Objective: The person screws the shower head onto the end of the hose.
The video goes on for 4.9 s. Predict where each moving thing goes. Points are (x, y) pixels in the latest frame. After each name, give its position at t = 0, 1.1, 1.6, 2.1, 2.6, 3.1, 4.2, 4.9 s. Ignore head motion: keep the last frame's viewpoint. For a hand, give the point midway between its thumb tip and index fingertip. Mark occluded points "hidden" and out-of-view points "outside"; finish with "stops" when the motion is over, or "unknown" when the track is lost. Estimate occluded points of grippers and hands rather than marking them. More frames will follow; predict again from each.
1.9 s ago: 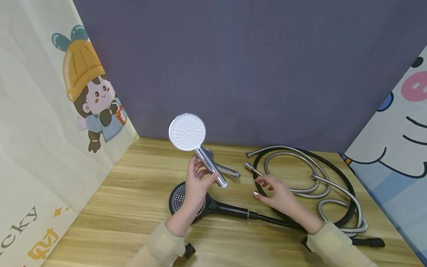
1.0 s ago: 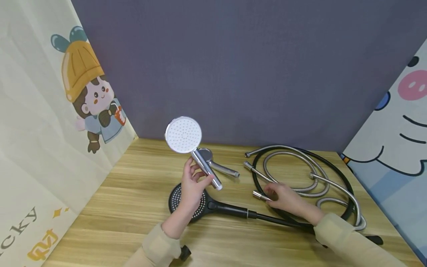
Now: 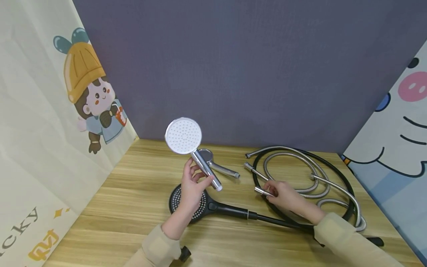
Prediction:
chrome shower head with white face: hidden (193, 150) (196, 146) (201, 144) (204, 145) (203, 147) stops
right hand: (269, 196) (269, 181) (266, 177) (260, 177) (258, 179) (256, 180) stops

